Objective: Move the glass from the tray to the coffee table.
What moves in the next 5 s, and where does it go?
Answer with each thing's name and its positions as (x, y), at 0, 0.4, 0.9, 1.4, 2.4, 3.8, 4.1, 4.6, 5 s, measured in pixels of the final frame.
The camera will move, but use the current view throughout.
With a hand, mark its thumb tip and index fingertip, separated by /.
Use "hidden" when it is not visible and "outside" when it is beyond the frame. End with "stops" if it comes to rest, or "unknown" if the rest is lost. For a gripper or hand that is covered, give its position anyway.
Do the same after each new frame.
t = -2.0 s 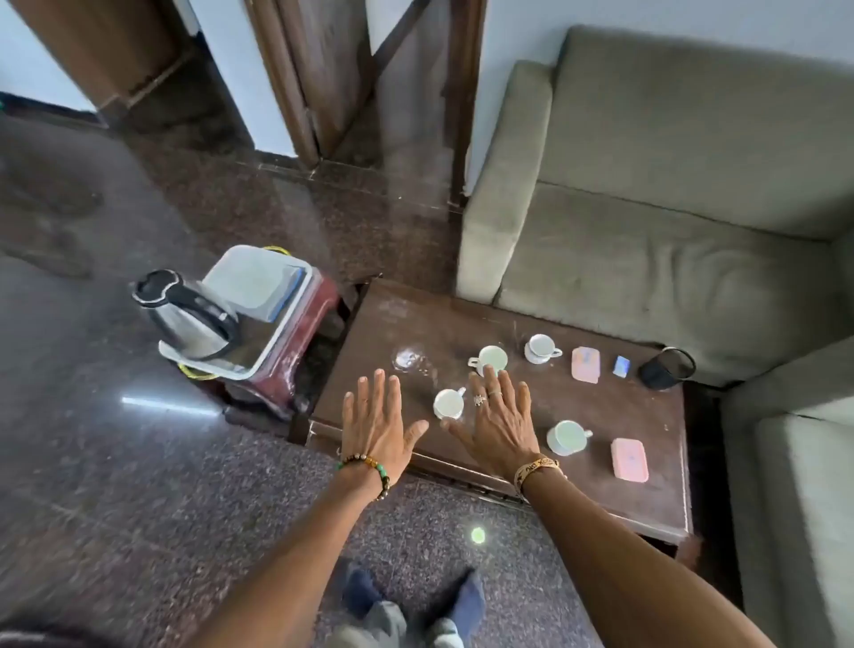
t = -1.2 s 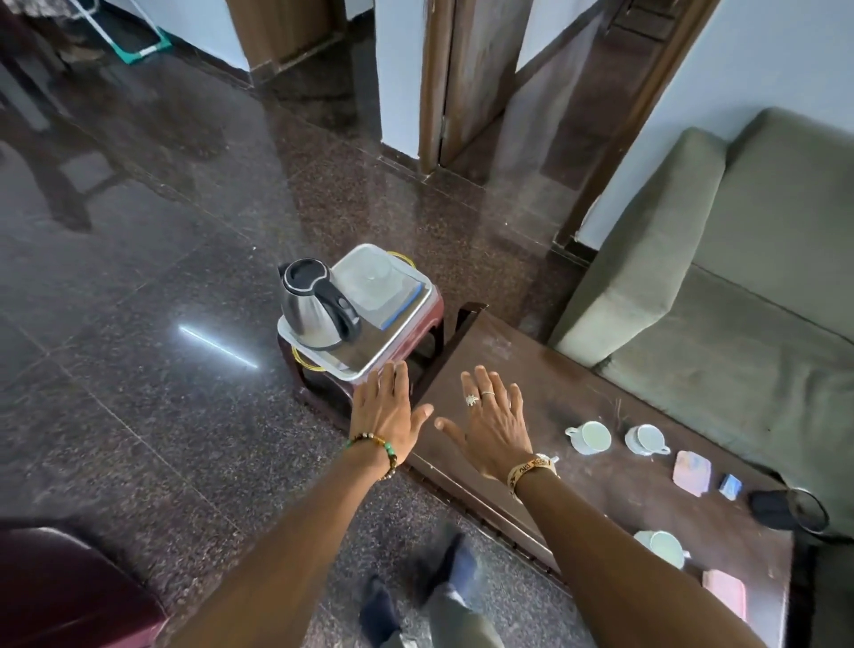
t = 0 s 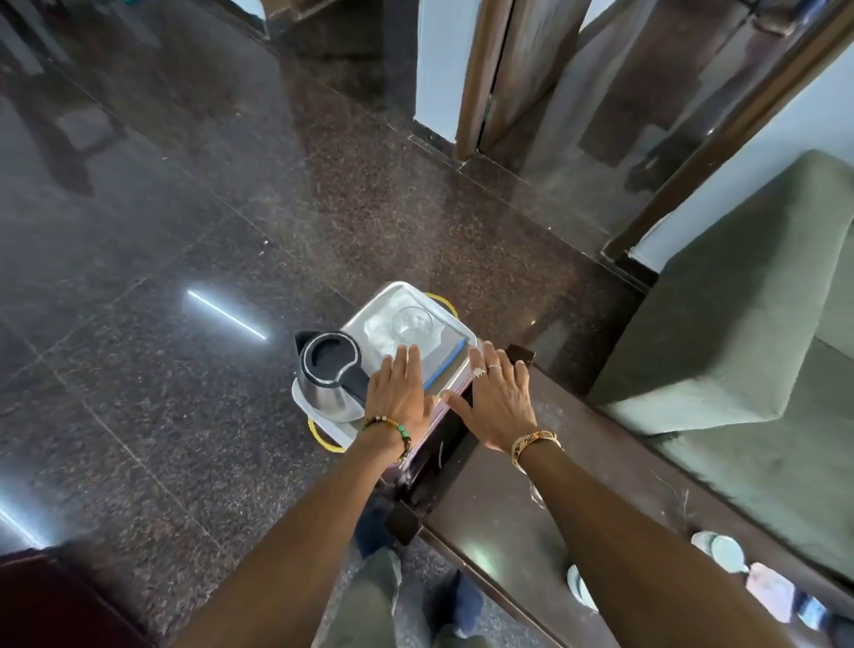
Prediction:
clear drinking glass: (412, 325) (412, 325) (412, 325) (414, 331) (507, 327) outside outside (771, 578) (700, 511)
left hand: (435, 393)/(411, 344) (424, 357)/(402, 312) (419, 345)/(394, 304) (411, 356)/(391, 307) (510, 343)/(502, 310) outside outside (772, 585)/(788, 551) (697, 518)/(705, 489)
right hand: (443, 388)/(476, 345) (435, 351)/(466, 312) (424, 335)/(445, 295) (411, 353)/(421, 303) (498, 358)/(524, 318) outside outside (759, 594)/(797, 580) (693, 527)/(720, 503)

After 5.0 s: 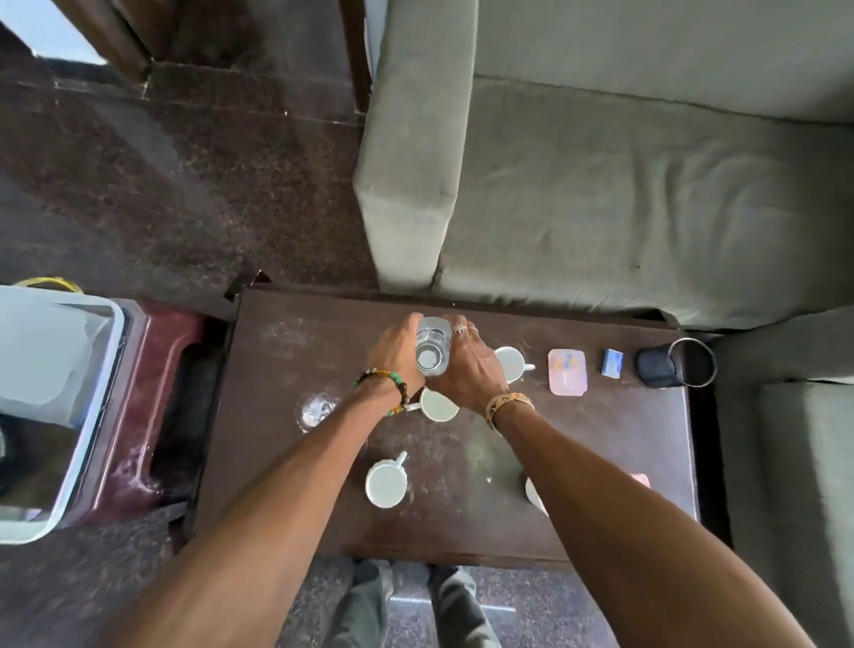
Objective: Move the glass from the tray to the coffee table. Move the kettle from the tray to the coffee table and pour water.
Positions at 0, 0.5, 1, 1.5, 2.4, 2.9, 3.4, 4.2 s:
left hand: (425, 358)/(422, 321) (423, 345)/(422, 315) (420, 353)/(414, 316) (385, 357)/(375, 300) (77, 609)/outside outside outside outside
right hand: (417, 372)/(443, 327) (415, 360)/(436, 315) (414, 361)/(436, 317) (447, 371)/(465, 300) (262, 623)/(287, 429) outside/(24, 643) outside outside

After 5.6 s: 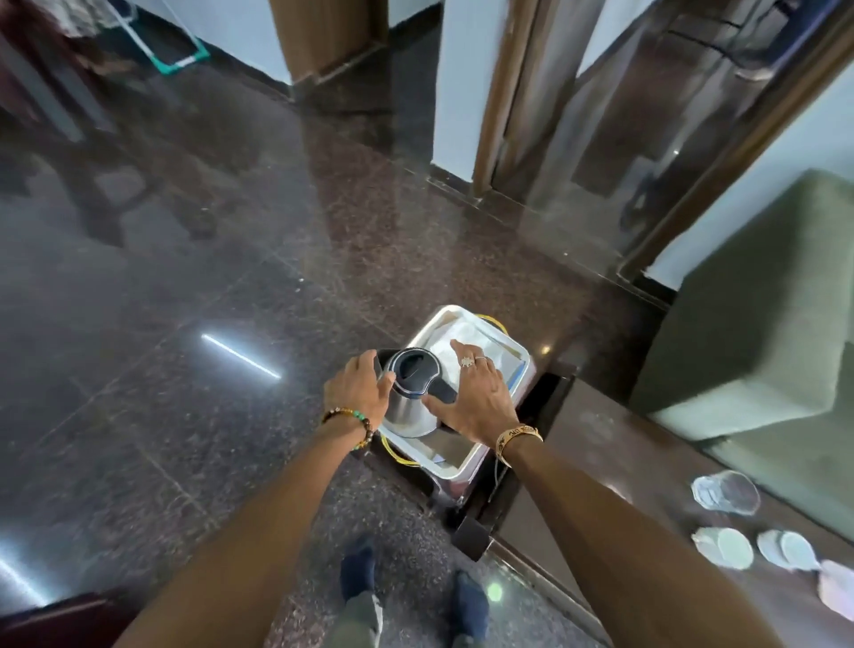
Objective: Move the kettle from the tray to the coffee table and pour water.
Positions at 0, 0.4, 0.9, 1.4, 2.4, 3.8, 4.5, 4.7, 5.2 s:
steel kettle with black lid and handle: (414, 389) (414, 389) (413, 389) (416, 392) (709, 528) outside outside outside outside
left hand: (390, 369)/(371, 351) (371, 351)/(361, 360) (372, 359)/(389, 369) (390, 354)/(405, 366) (735, 426)/(739, 457) outside outside outside outside
right hand: (422, 396)/(456, 342) (420, 403)/(465, 366) (422, 405)/(445, 408) (425, 416)/(448, 428) (768, 615)/outside outside outside outside outside

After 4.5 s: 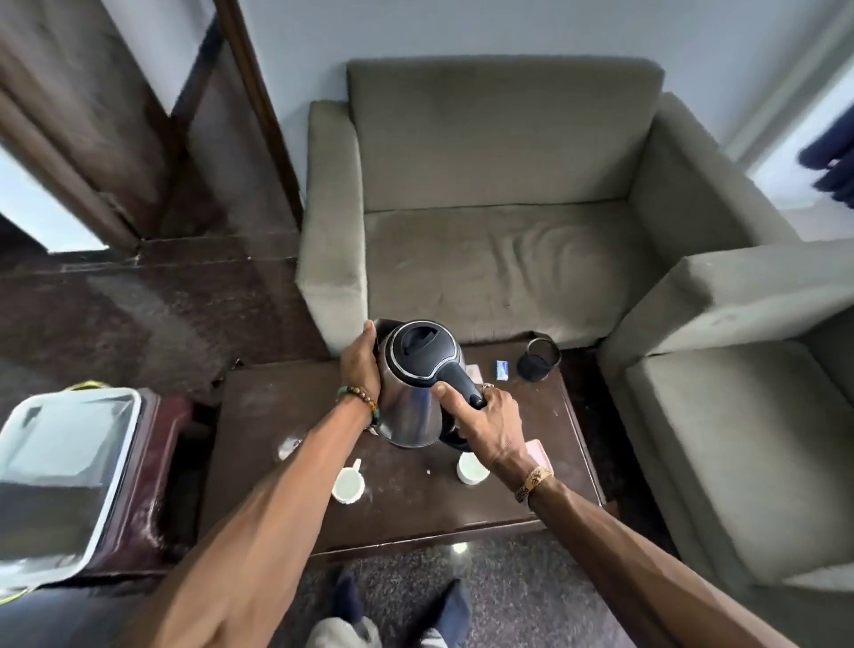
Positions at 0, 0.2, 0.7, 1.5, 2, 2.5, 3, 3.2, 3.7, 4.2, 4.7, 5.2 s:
steel kettle with black lid and handle: (419, 382) (388, 382) (353, 392) (365, 401) (377, 388) (378, 396) (373, 402) (372, 404) stops
left hand: (373, 324)/(391, 333) (348, 329)/(367, 337) (324, 331)/(346, 357) (344, 361)/(357, 366) (365, 365)/(370, 370) (362, 375)/(375, 381) (363, 382)/(374, 388) stops
right hand: (439, 385)/(474, 422) (414, 361)/(425, 415) (348, 348)/(356, 403) (389, 407)/(377, 417) (382, 362)/(386, 390) (379, 353)/(379, 387) (367, 343)/(373, 383) (370, 344)/(372, 381) (362, 331)/(365, 376) stops

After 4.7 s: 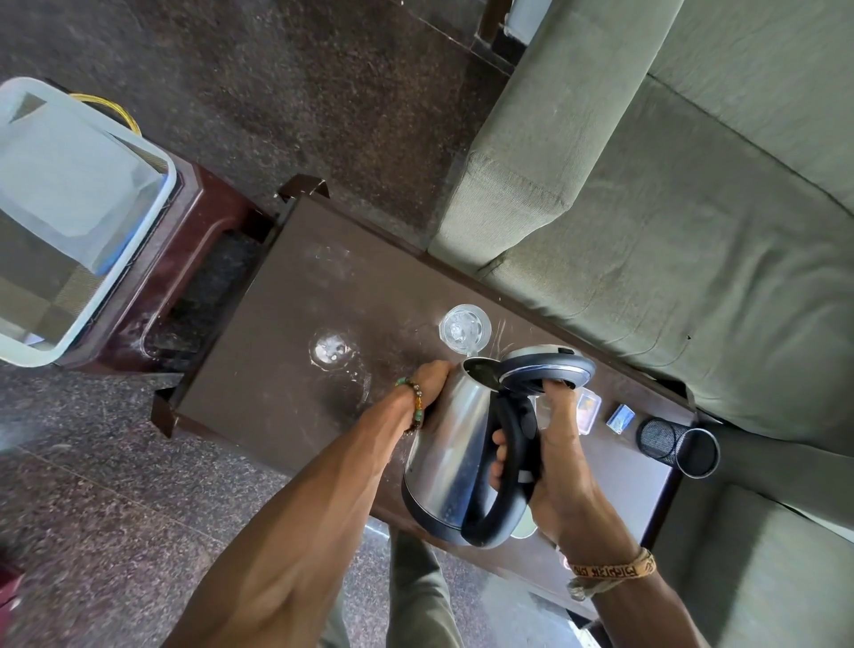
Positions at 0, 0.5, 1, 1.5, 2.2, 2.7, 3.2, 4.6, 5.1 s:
steel kettle with black lid and handle: (462, 448) (462, 446) (461, 446) (463, 445) (467, 438) (471, 434) (477, 429) (335, 520) outside
left hand: (458, 369)/(465, 387) (462, 367)/(468, 386) (461, 367)/(466, 387) (463, 366)/(470, 387) (461, 362)/(470, 378) (465, 359)/(473, 376) (469, 349)/(477, 369) (298, 334)/(336, 359) outside
right hand: (552, 371)/(502, 434) (553, 367)/(502, 435) (548, 365)/(502, 434) (547, 364)/(503, 433) (556, 378)/(496, 432) (561, 384)/(501, 434) (565, 385)/(507, 436) outside/(369, 557) unknown

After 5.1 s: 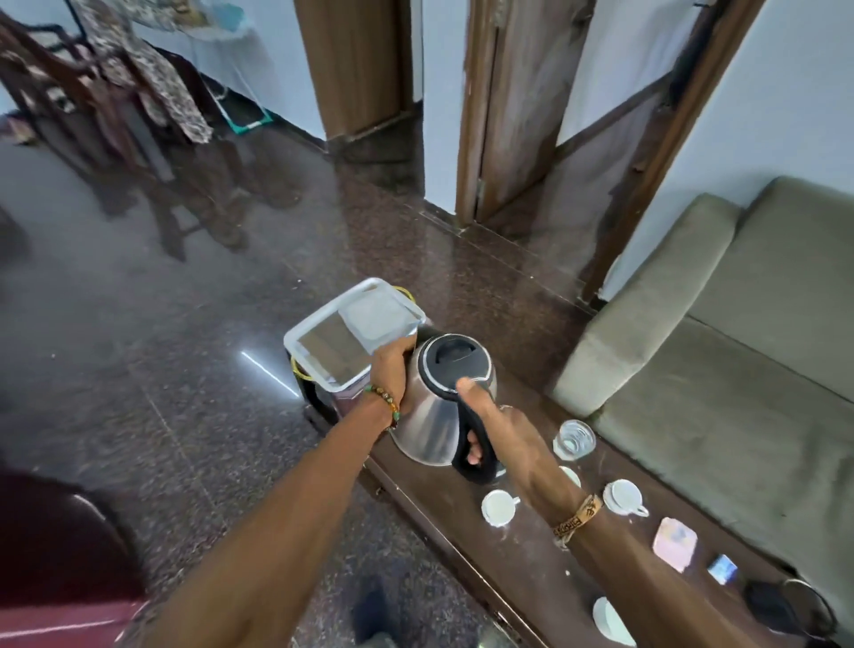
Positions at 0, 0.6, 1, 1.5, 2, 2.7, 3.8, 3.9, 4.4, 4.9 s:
steel kettle with black lid and handle: (443, 402) (236, 382) (234, 341) (298, 301) (312, 296) (302, 302) (295, 305) stops
left hand: (422, 339)/(433, 348) (222, 339)/(239, 346) (223, 312)/(234, 311) (295, 282)/(306, 286) (302, 282)/(311, 284) (288, 289)/(298, 282) (276, 291)/(280, 290) (272, 283)/(276, 281) (287, 256)/(299, 256) (380, 298)/(401, 295)
right hand: (460, 380)/(469, 449) (244, 402)/(272, 415) (243, 361)/(266, 374) (299, 312)/(317, 330) (318, 320)/(328, 327) (308, 328)/(319, 332) (301, 319)/(332, 320) (299, 311)/(336, 305) (285, 295)/(336, 289) (374, 366)/(445, 368)

